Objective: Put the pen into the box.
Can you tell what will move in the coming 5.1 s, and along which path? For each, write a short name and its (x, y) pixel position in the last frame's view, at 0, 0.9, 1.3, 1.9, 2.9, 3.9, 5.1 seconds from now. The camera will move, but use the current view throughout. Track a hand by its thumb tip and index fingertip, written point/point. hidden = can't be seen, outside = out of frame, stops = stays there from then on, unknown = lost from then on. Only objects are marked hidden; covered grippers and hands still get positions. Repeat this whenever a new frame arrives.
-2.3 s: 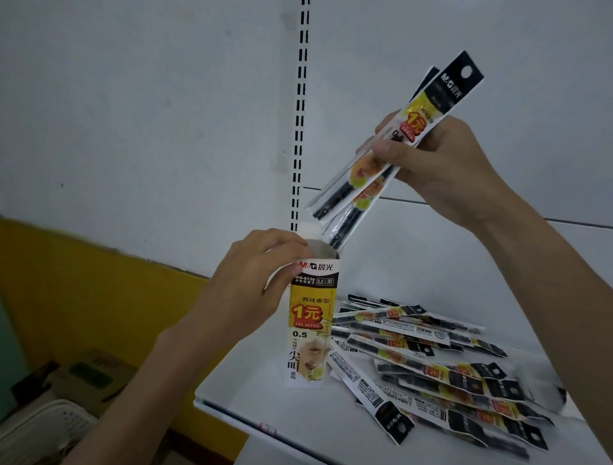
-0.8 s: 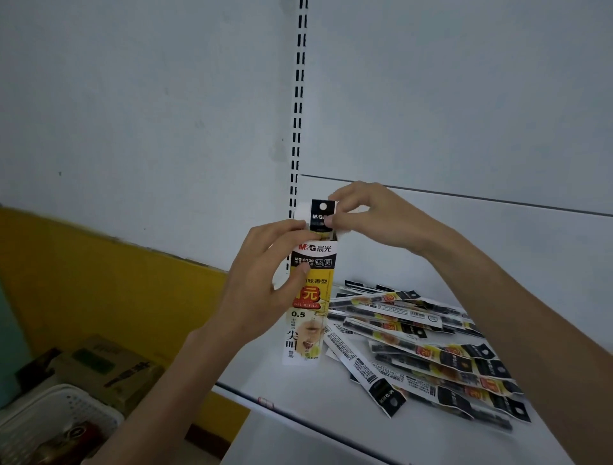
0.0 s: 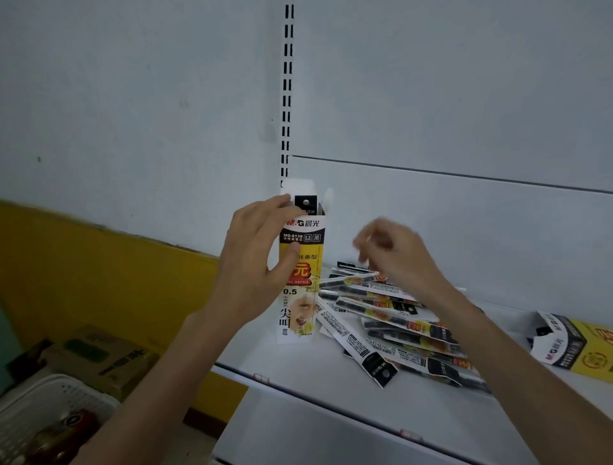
bunch of packaged pen refills: hidden (372, 307) (368, 322) (372, 328) (400, 147) (353, 135) hidden
left hand: (298, 241)/(300, 207) (300, 251)/(310, 208) (300, 251)/(309, 207) (301, 251)/(308, 208) (312, 231)/(303, 196) (314, 239)/(316, 224) (319, 238)/(315, 201)
right hand: (352, 239)/(354, 242) (394, 316)/(380, 299) (388, 311)/(361, 302) (409, 318)/(382, 299) (382, 164)/(433, 94) (328, 173)/(331, 137) (321, 201)/(304, 226)

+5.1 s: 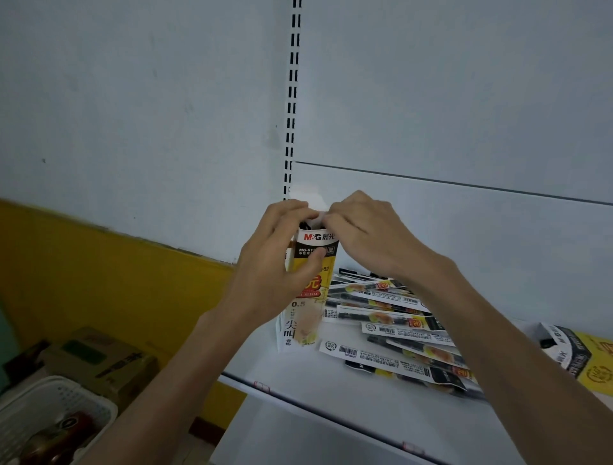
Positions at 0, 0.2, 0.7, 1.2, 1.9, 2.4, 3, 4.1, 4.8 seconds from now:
yellow and white M&G pen box: (308, 286) (305, 284) (300, 281) (304, 282) (304, 285) (294, 283) (305, 288) stops
bunch of packaged pen refills: hidden hidden (362, 305) (393, 268) (378, 291) (380, 266) (419, 78) (329, 201) (313, 216)
left hand: (323, 246)/(319, 209) (316, 243)/(313, 207) (305, 239)/(302, 207) (315, 241)/(314, 217) (314, 250)/(310, 223) (308, 247)/(296, 201) (322, 255)/(326, 232) (319, 252)/(324, 225) (317, 248)/(307, 198)
right hand: (325, 209)/(308, 233) (339, 203)/(322, 194) (371, 297)/(356, 295) (392, 266)/(374, 275) (393, 299)/(394, 299) (369, 269)/(390, 276) (382, 83)/(396, 88) (314, 212)/(314, 205) (313, 209)/(332, 234)

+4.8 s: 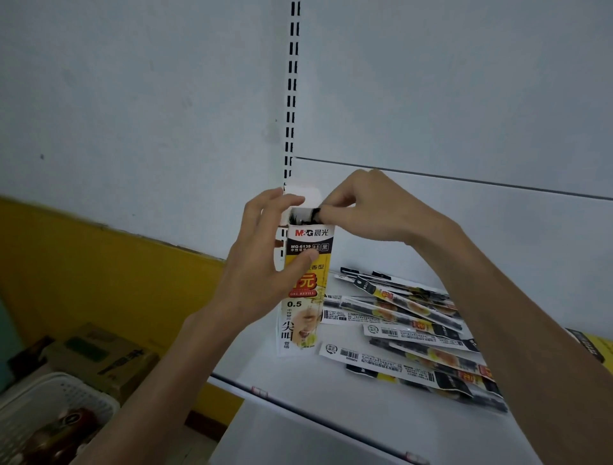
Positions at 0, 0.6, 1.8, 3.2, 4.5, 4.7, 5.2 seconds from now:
bunch of packaged pen refills: hidden (400, 300) (403, 294) (350, 167) (319, 205) (318, 206) (309, 212)
left hand: (316, 249)/(306, 196) (319, 243)/(316, 208) (308, 246)/(294, 205) (313, 249)/(311, 221) (320, 249)/(287, 179) (318, 249)/(281, 183) (325, 245)/(304, 183)
right hand: (312, 207)/(333, 233) (393, 294)/(391, 280) (398, 302)/(399, 301) (315, 196)/(313, 190) (315, 203)/(310, 202) (313, 197)/(306, 200) (314, 199)/(319, 222)

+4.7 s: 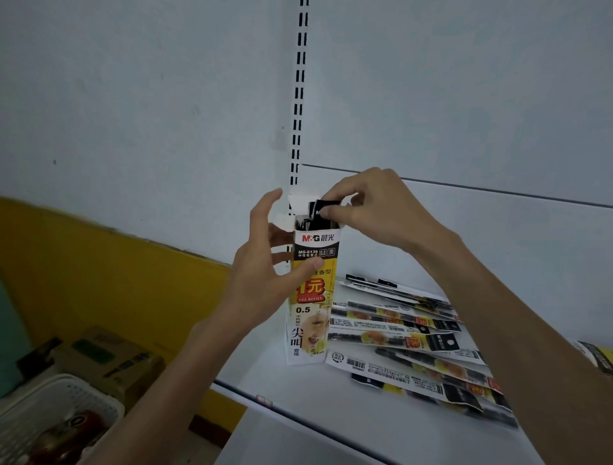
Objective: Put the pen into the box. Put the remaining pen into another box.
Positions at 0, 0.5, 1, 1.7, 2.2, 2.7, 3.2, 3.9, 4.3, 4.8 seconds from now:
yellow and white M&G pen box: (311, 292) (315, 293) (468, 252) outside outside outside stops
bunch of packaged pen refills: hidden hidden hidden hidden hidden (403, 387) (387, 386) (365, 371) (339, 371) (417, 333)
bunch of packaged pen refills: hidden hidden hidden hidden hidden (446, 372) (431, 377) (429, 335) (478, 372) (548, 371)
left hand: (324, 258)/(287, 192) (331, 253)/(310, 192) (494, 220)/(433, 211) outside/(612, 387) (521, 387)/(528, 364) (426, 391)/(422, 375) (400, 387)/(404, 382) (396, 368)/(371, 364) (349, 363)/(333, 353) (434, 341)/(416, 355)
right hand: (320, 205)/(313, 209) (321, 208)/(325, 230) (514, 308)/(528, 257) outside outside (477, 387)/(461, 364) (460, 388)/(450, 374) (495, 348)/(470, 337) (457, 352)/(459, 314) (525, 350)/(536, 378)

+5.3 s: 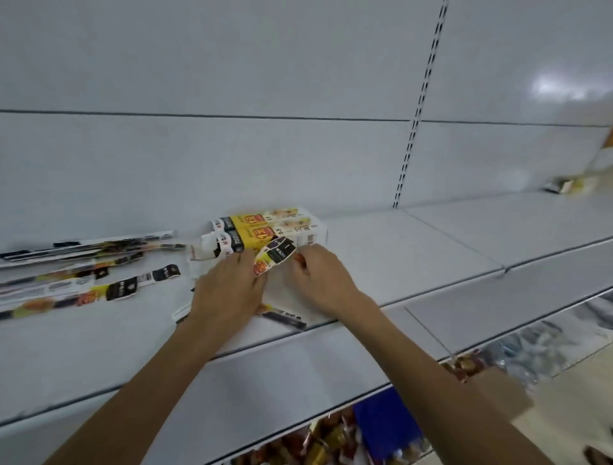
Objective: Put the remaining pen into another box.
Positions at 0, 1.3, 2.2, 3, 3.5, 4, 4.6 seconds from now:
yellow and white M&G pen box: (573, 185) (573, 185) (573, 185) (573, 185) (572, 186) (605, 172) outside
bunch of packaged pen refills: (257, 268) (463, 255) outside (591, 172) (575, 176) outside outside
bunch of packaged pen refills: hidden (585, 255) outside outside (578, 174) outside outside
left hand: (264, 262)/(253, 253) (463, 253)/(460, 258) outside/(612, 194) (589, 177)/(584, 181) (580, 178)/(572, 185) outside outside
right hand: (289, 260)/(297, 273) (587, 261)/(572, 247) outside outside (581, 184)/(572, 177) outside/(607, 159) outside

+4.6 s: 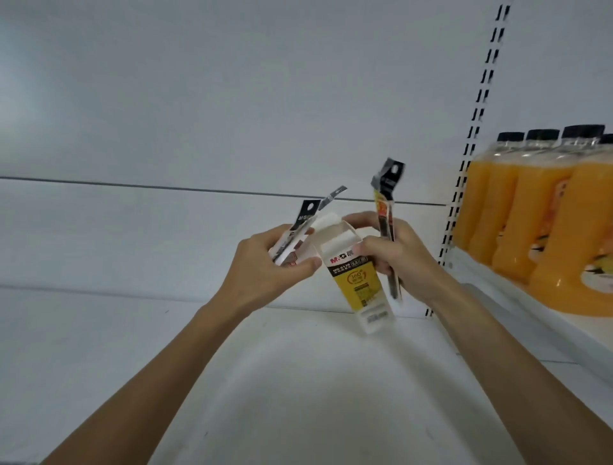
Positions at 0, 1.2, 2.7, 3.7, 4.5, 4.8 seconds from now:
yellow and white M&G pen box: (356, 278) (325, 297) (315, 309) outside outside outside
bunch of packaged pen refills: (292, 237) (294, 218) (320, 210) hidden hidden hidden
bunch of packaged pen refills: (388, 230) (460, 145) hidden hidden hidden hidden
left hand: (320, 258)/(317, 232) (334, 244)/(322, 233) (300, 240)/(289, 235) outside outside outside
right hand: (349, 251)/(339, 231) (420, 119)/(406, 133) (307, 215)/(316, 229) outside outside outside

